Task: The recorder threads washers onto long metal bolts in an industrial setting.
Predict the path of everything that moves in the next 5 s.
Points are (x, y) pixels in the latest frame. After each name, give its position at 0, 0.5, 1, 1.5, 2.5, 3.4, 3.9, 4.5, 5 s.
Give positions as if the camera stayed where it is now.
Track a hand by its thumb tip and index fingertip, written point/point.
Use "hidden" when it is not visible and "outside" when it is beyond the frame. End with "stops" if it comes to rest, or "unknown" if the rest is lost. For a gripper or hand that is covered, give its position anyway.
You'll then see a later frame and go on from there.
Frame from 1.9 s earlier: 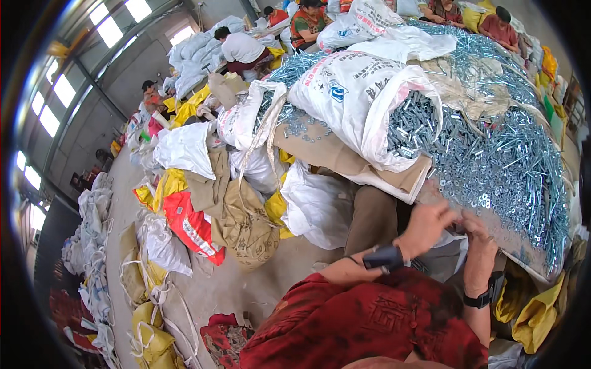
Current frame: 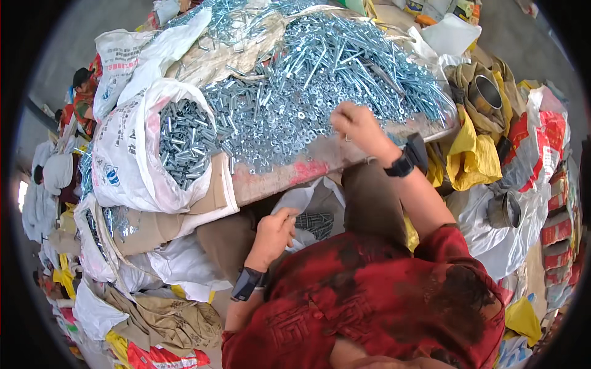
long metal bolt: hidden hidden hidden hidden (298, 207) (278, 203) (276, 196) (254, 190) (248, 185)
short metal sleeve: hidden hidden (282, 196) (286, 208) (265, 214) hidden hidden hidden hidden
left hand: (294, 220)/(298, 218) (293, 204)/(299, 202) (289, 197)/(291, 186) (284, 199)/(288, 191) (247, 192)/(262, 186) (294, 202)/(305, 208) (284, 198)/(294, 206) (270, 195)/(275, 200) (264, 191)/(271, 198)
right hand: (331, 118)/(333, 121) (317, 86)/(314, 82) (308, 82)/(296, 76) (325, 120)/(325, 117) (328, 214)/(323, 209) (284, 220)/(286, 189) (350, 136)/(352, 135) (313, 138)/(317, 133) (313, 143)/(317, 137)

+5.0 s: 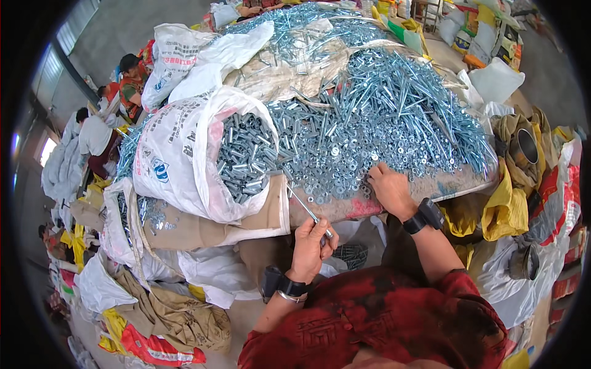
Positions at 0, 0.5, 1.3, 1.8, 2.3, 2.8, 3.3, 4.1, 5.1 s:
long metal bolt: (308, 210) (339, 215) (358, 231) (336, 210) (327, 213) (341, 210) (348, 209) (373, 233) (373, 208)
left hand: (323, 219)/(327, 227) (340, 237)/(335, 241) (350, 249)/(343, 247) (344, 233)/(343, 236) (340, 232)/(338, 236) (348, 235)/(347, 236) (352, 236)/(351, 238) (362, 252)/(352, 247) (372, 242)/(367, 238)
right hand: (371, 180)/(376, 175) (370, 190)/(373, 187) (379, 202)/(374, 205) (378, 169)/(381, 164) (372, 178)/(371, 174) (403, 148)/(405, 147) (384, 169)/(388, 168) (390, 215)/(394, 214) (362, 228)/(359, 222)

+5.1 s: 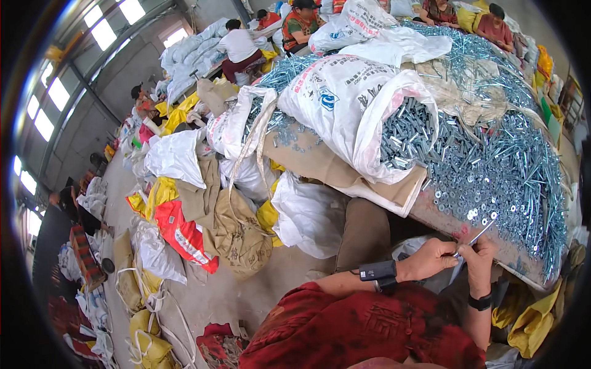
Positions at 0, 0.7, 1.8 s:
long metal bolt: (477, 237) (478, 235) (463, 258)
right hand: (462, 247)/(460, 242) (496, 239)/(482, 239) (474, 247)/(470, 243)

